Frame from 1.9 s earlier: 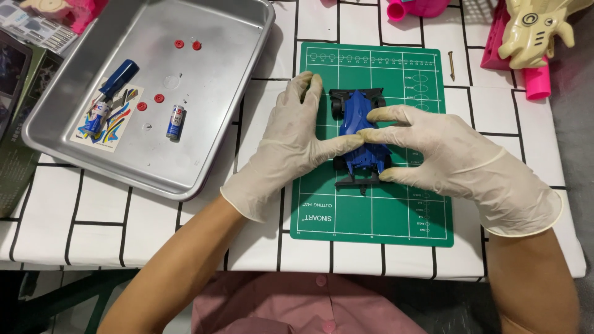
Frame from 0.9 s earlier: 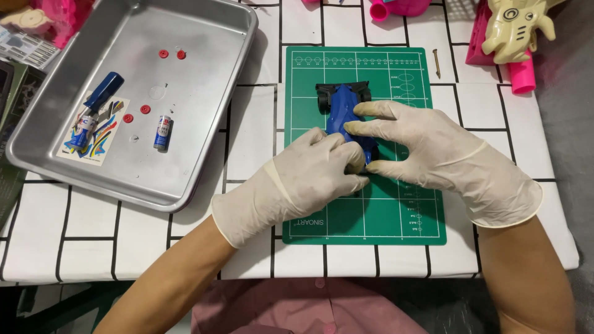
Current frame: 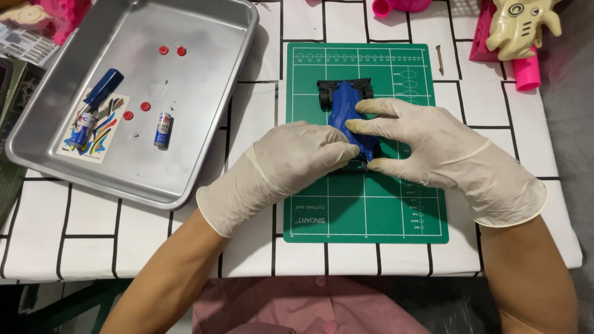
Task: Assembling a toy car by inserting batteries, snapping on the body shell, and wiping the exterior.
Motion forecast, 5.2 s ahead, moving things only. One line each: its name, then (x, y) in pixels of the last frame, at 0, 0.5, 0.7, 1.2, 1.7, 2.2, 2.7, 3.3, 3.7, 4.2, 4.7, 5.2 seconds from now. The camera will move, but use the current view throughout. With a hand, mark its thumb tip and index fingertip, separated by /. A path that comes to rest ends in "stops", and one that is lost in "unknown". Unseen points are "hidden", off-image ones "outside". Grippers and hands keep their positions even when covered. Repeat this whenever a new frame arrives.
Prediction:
left hand: (341, 157)/(351, 149) (346, 150)/(368, 146) (351, 150)/(367, 152) (354, 142)/(354, 158) (352, 140)/(353, 154) (353, 142)/(351, 155) (345, 144)/(346, 156) (346, 138)/(348, 153) (348, 141)/(343, 160) (344, 136)/(344, 156) (355, 138)/(344, 155) (359, 140)/(345, 156)
right hand: (371, 166)/(349, 126) (374, 165)/(350, 126) (372, 164)/(350, 126) (375, 160)/(350, 123) (371, 161)/(351, 121) (370, 161)/(351, 121) (370, 159)/(350, 121) (367, 156)/(349, 118) (368, 159)/(349, 119) (369, 156)/(351, 118) (369, 154)/(350, 115) (369, 151)/(349, 113)

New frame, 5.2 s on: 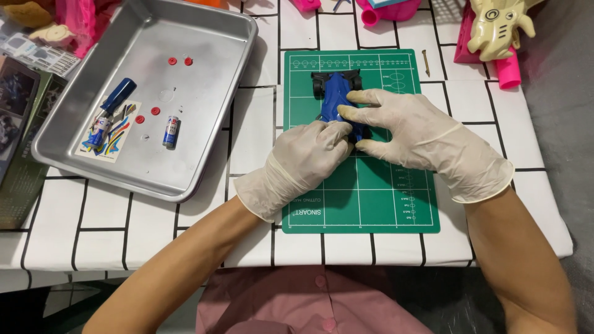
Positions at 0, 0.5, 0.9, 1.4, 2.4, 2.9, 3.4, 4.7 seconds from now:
small red roller: (155, 110) (155, 110) (155, 110) (155, 110) (155, 110) (155, 110) hidden (331, 128)
left hand: (348, 133)/(336, 148) (345, 141)/(339, 137) (343, 152)/(341, 131) (334, 141)/(328, 141) (334, 141)/(321, 152) (327, 118)/(315, 115) (172, 89)/(180, 82) (323, 128)/(328, 91)
right hand: (359, 145)/(340, 110) (359, 148)/(338, 108) (359, 149)/(334, 107) (359, 151)/(339, 111) (359, 152)/(337, 114) (364, 159)/(340, 112) (361, 150)/(345, 114) (329, 131)/(328, 110)

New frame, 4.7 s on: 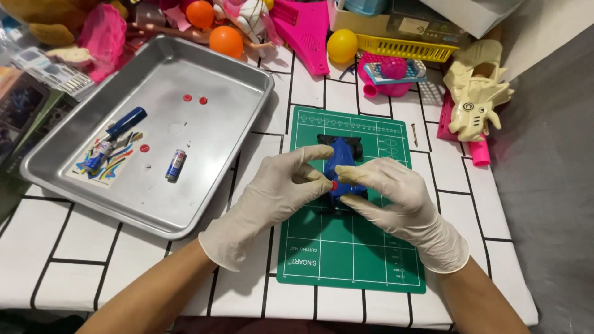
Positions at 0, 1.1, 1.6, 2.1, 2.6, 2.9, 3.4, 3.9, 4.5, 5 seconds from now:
small red roller: (334, 186) (317, 214) stops
small red roller: (144, 148) (144, 148) (144, 148) (144, 148) (144, 148) (144, 148) (144, 148) hidden hidden (327, 196)
left hand: (328, 186)/(335, 152) (300, 182)/(313, 173) (306, 186)/(318, 167) (309, 185)/(320, 170) (305, 188)/(322, 173) (306, 187)/(322, 174) (294, 181)/(316, 169) (155, 132)/(155, 127) (170, 136)/(174, 131) (324, 194)/(329, 171)
right hand: (335, 190)/(339, 173) (317, 214)/(314, 204) (318, 211)/(313, 200) (315, 209)/(311, 199) (314, 210)/(314, 199) (314, 210)/(311, 201) (315, 219)/(313, 198) (352, 172)/(356, 166) (360, 167)/(364, 161) (336, 206)/(344, 188)

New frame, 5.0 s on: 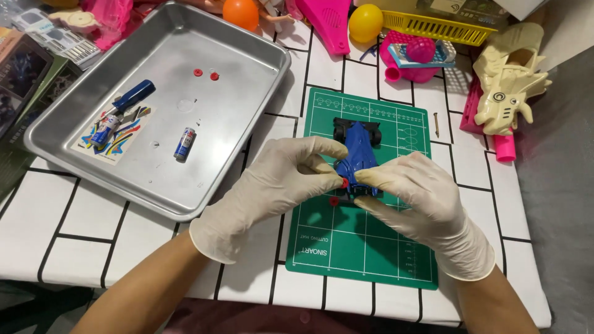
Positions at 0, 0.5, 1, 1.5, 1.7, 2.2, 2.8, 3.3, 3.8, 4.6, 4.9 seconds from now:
small red roller: (344, 184) (347, 192) (388, 201) (382, 204) stops
left hand: (342, 181)/(347, 157) (345, 188)/(353, 164) (350, 191)/(366, 154) (347, 196)/(362, 174) stops
right hand: (353, 195)/(364, 176) (344, 191)/(351, 179) (391, 207)/(399, 202) (387, 210)/(392, 206) (387, 209)/(392, 205) (384, 213)/(380, 202) (388, 207)/(379, 201) (389, 204)/(377, 198) (386, 205)/(375, 202) (385, 212)/(376, 202) (384, 213)/(378, 202)

